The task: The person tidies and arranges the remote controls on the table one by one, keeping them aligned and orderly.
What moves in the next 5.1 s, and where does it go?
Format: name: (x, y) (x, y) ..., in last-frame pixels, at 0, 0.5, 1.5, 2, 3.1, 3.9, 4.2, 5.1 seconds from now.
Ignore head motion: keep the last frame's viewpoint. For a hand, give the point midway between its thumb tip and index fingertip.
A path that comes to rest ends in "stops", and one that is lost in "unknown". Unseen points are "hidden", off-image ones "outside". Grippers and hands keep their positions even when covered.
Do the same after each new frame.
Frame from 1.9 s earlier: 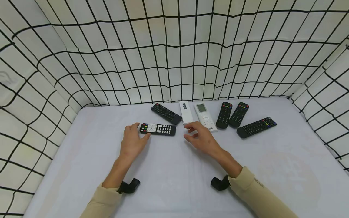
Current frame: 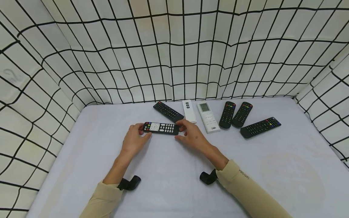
black remote with white buttons: (161, 128) (161, 129) (157, 128) (154, 128) (149, 130) (145, 131) (144, 131) (139, 132)
left hand: (140, 129) (141, 129) (137, 122) (135, 121) (133, 119) (130, 119) stops
right hand: (169, 130) (169, 131) (163, 133) (160, 137) (150, 141) (146, 141) (145, 141) (137, 141)

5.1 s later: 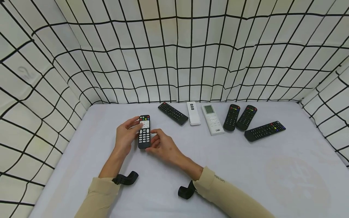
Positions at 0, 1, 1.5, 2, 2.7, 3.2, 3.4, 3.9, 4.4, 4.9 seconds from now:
black remote with white buttons: (145, 131) (139, 132) (138, 133) (136, 132) stops
left hand: (135, 120) (132, 122) (130, 122) (128, 122) (129, 125) (129, 125) (129, 125) (129, 125) (128, 124) (127, 121)
right hand: (142, 140) (136, 140) (135, 141) (132, 140) (131, 141) (131, 141) (131, 141) (131, 141) (132, 141) (140, 137)

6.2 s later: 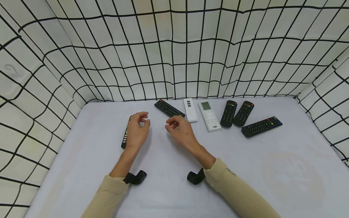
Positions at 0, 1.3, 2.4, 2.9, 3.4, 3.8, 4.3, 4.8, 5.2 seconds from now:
black remote with small dark buttons: (170, 110) (170, 110) (170, 111) (170, 112) (171, 114) (171, 114) (168, 114) (168, 116) (168, 119)
left hand: (142, 117) (152, 114) (149, 107) (152, 106) (153, 108) (153, 108) (152, 107) (152, 109) (153, 110)
right hand: (160, 125) (172, 119) (173, 118) (172, 120) (173, 119) (173, 118) (170, 122) (169, 126) (168, 128)

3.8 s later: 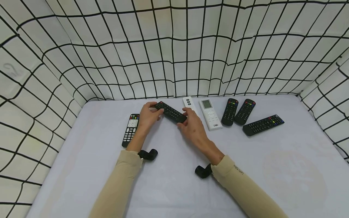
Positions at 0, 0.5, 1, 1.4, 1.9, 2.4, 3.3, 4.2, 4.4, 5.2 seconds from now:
black remote with small dark buttons: (171, 113) (169, 113) (168, 115) (168, 117) (166, 119) (165, 121) (162, 123) (156, 127) (155, 129) (153, 131)
left hand: (153, 106) (152, 106) (153, 108) (153, 109) (152, 110) (151, 110) (150, 112) (147, 115) stops
right hand: (174, 117) (170, 120) (170, 125) (169, 127) (166, 129) (163, 129) (159, 132) (153, 136) (152, 137) (149, 139)

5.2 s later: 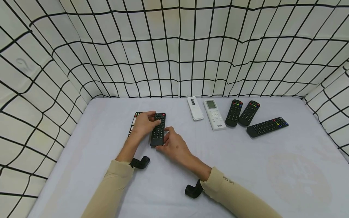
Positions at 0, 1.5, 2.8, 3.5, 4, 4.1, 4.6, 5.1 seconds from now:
left hand: (151, 116) (152, 116) (165, 110) (173, 111) (175, 111) stops
right hand: (154, 137) (154, 138) (176, 121) (189, 116) stops

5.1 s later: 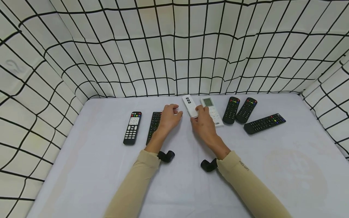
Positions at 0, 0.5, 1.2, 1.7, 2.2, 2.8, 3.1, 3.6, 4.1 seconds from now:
small white remote: (190, 106) (189, 108) (187, 111) (188, 112) (188, 114) (188, 116) (187, 118) (187, 120) (185, 123)
right hand: (187, 114) (190, 113) (189, 116) (189, 119) (188, 122) (185, 125) (185, 126) (184, 129) (181, 131)

